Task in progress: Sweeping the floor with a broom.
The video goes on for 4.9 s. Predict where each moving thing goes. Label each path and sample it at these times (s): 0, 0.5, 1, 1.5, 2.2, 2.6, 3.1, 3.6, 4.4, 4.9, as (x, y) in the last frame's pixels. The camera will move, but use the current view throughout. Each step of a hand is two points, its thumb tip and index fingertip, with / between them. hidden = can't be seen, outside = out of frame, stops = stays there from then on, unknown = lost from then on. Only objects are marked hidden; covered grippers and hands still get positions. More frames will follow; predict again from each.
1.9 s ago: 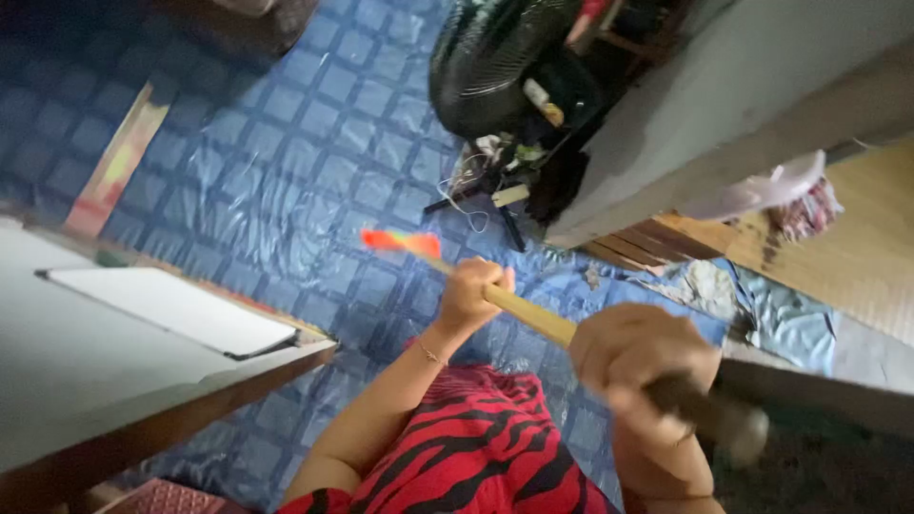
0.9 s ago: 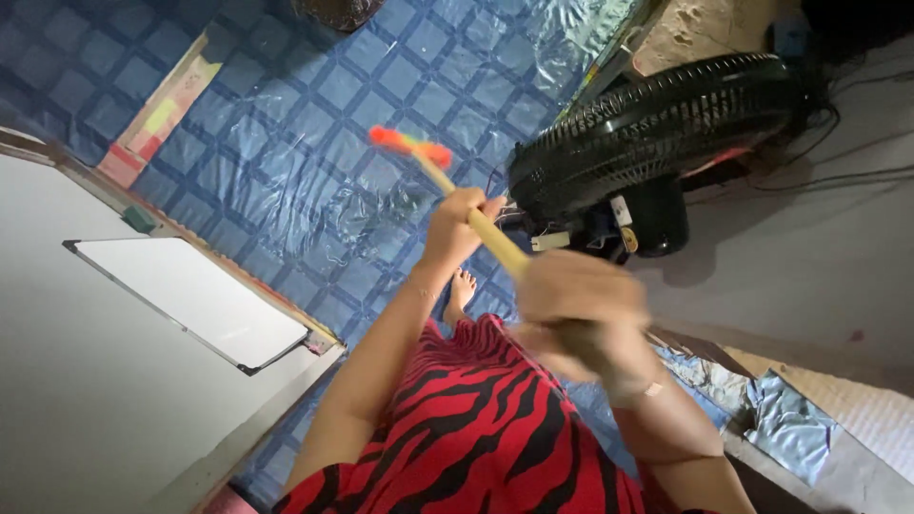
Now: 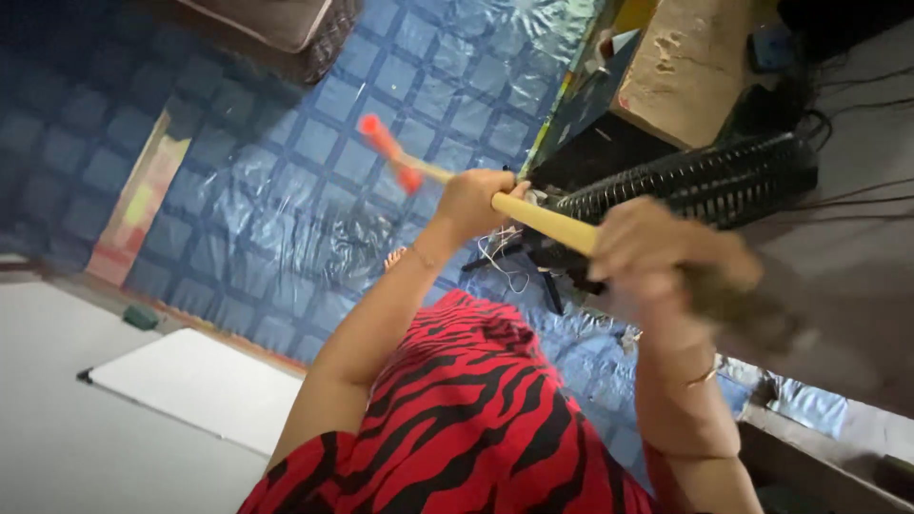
broom with yellow handle and red head: (507, 204) (402, 170) (452, 72) outside outside outside outside outside outside outside
left hand: (525, 185)/(506, 196) (433, 192)/(421, 196) (478, 118)/(463, 120) (505, 20)/(489, 26) outside outside outside outside outside outside
right hand: (633, 266)/(632, 282) (402, 152)/(422, 169) outside/(581, 13) outside outside outside outside outside outside outside

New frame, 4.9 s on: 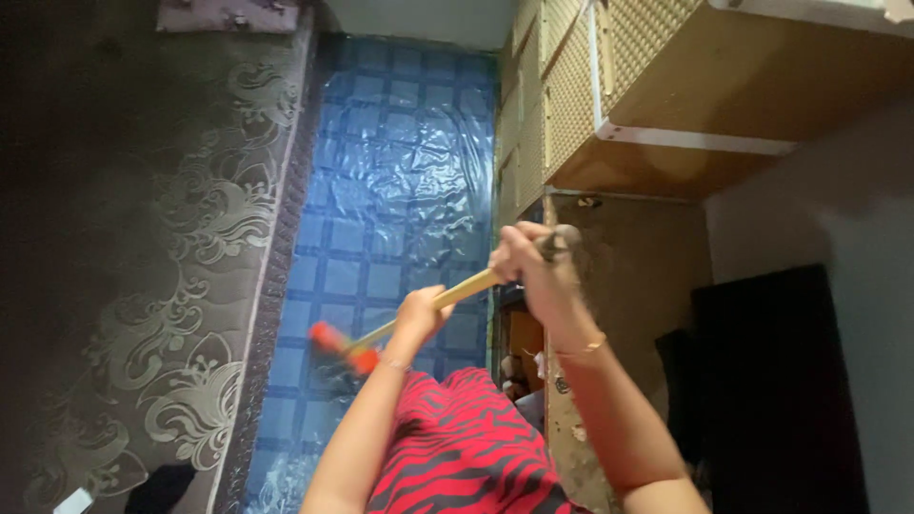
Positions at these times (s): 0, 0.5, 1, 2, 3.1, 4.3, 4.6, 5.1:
broom with yellow handle and red head: (448, 297) (471, 196) (421, 153) outside outside outside outside outside
left hand: (454, 301)/(443, 301) (483, 222)/(470, 217) (446, 173)/(435, 183) (502, 28)/(491, 39) outside outside (349, 12)/(349, 23) outside
right hand: (506, 229)/(520, 262) (569, 80)/(565, 125) (423, 93)/(445, 109) outside outside outside outside outside

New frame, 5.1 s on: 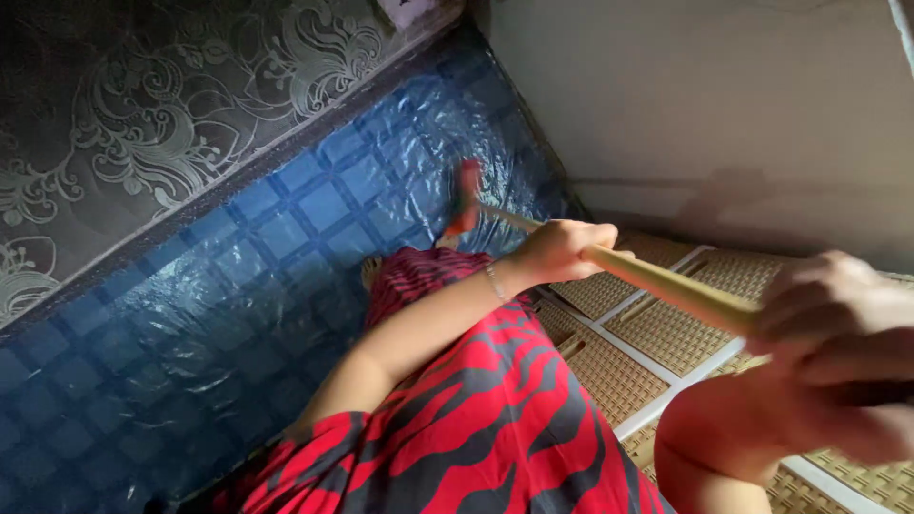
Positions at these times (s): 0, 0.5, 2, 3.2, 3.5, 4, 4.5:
broom with yellow handle and red head: (597, 256) (454, 244) (334, 206) (178, 263) (170, 234) (93, 316) (32, 321)
left hand: (611, 260)/(598, 248) (470, 226)/(458, 238) (349, 196)/(344, 204) (217, 240)/(213, 244) (285, 185)/(274, 162) (209, 261)/(203, 241) (125, 245)/(121, 259)
right hand: (885, 309)/(814, 311) (547, 291)/(559, 287) (404, 119)/(427, 127) (183, 250)/(191, 245) outside outside outside

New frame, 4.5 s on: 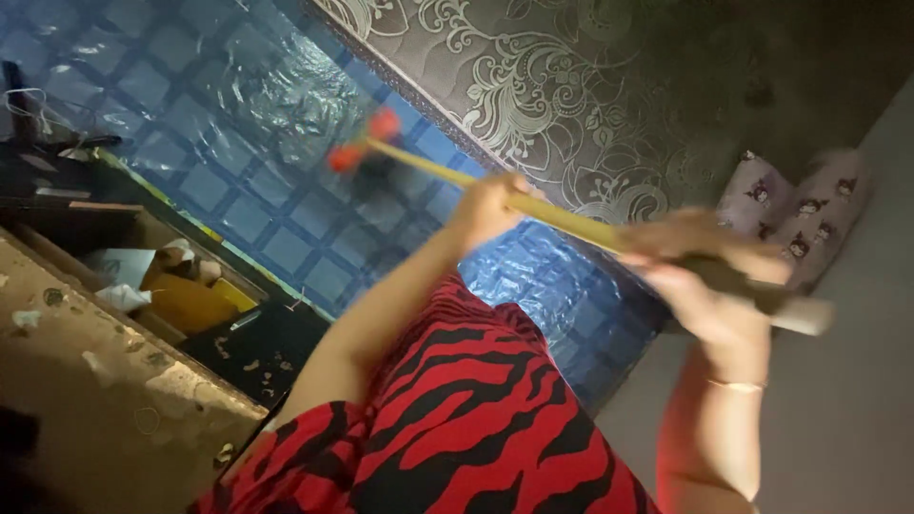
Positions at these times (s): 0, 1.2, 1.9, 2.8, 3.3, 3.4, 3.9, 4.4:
broom with yellow handle and red head: (520, 203) (524, 163) (553, 265) (655, 468) (571, 436) (572, 450) (567, 455) (467, 373)
left hand: (539, 202)/(524, 198) (507, 144)/(496, 159) (507, 212)/(505, 225) (623, 416)/(617, 414) (538, 376)/(532, 381) (533, 380)/(531, 386) (558, 410)/(551, 414) (444, 314)/(444, 323)
right hand: (649, 259)/(643, 251) (687, 8)/(659, 22) (668, 306)/(699, 279) (701, 503)/(699, 483) outside outside (575, 474)/(570, 462) (591, 475)/(585, 452)

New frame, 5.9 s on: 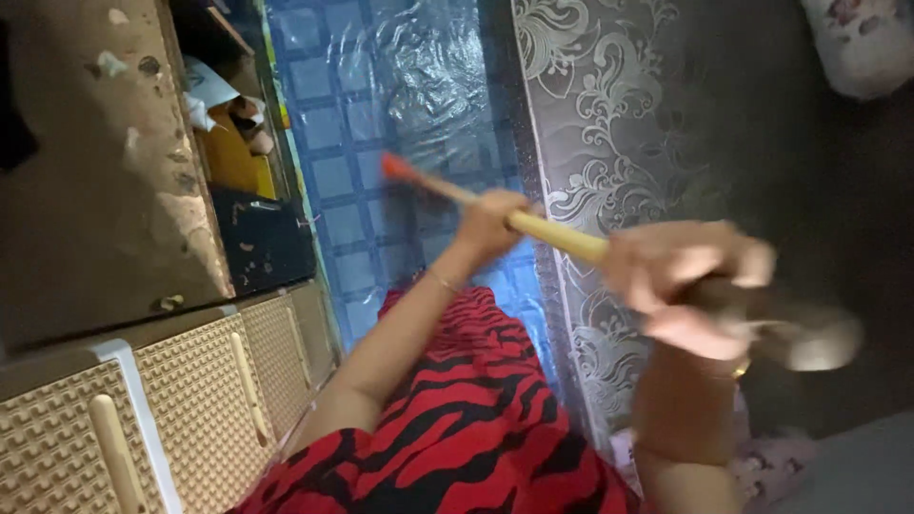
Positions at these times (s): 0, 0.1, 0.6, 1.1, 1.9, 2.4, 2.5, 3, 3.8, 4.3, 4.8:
broom with yellow handle and red head: (520, 221) (535, 259) (506, 221) (675, 411) (523, 112) (621, 179) (593, 172) (468, 36) outside outside outside
left hand: (537, 213)/(520, 216) (541, 252)/(527, 254) (518, 202)/(500, 203) (659, 424)/(658, 405) (523, 132)/(515, 121) (603, 243)/(605, 231) (588, 229)/(580, 225) (472, 56)/(465, 51) (450, 23)/(437, 27) outside outside
right hand: (651, 324)/(676, 310) (644, 285)/(665, 300) (515, 322)/(542, 320) (702, 415)/(719, 425) (535, 168)/(547, 155) (765, 65)/(768, 102) (623, 75)/(635, 81) (482, 85)/(497, 75) outside outside outside

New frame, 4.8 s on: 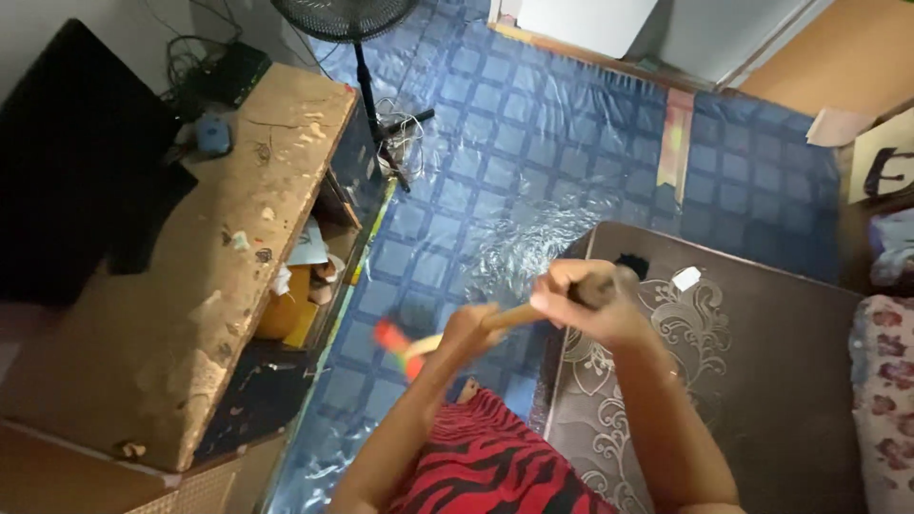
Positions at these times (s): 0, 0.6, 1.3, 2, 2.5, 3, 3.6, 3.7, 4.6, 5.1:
broom with yellow handle and red head: (497, 320) (495, 315) (469, 273) (449, 217) (458, 178) (475, 205) (596, 313) (583, 346) (530, 151) (563, 142)
left hand: (506, 328)/(494, 322) (509, 307)/(494, 310) (485, 263)/(475, 269) (457, 246)/(451, 242) (480, 195)/(472, 190) (498, 233)/(495, 231) (572, 368)/(583, 358) (567, 402)/(573, 395) (533, 184)/(526, 177) (553, 217)/(561, 209)
right hand: (535, 297)/(565, 311) (544, 362)/(579, 348) (455, 336)/(480, 329) (480, 170)/(486, 189) (409, 230)/(426, 214) (453, 183)/(473, 181) (721, 315)/(720, 351) (665, 296)/(679, 334) (531, 166)/(550, 162) (599, 36)/(608, 55)

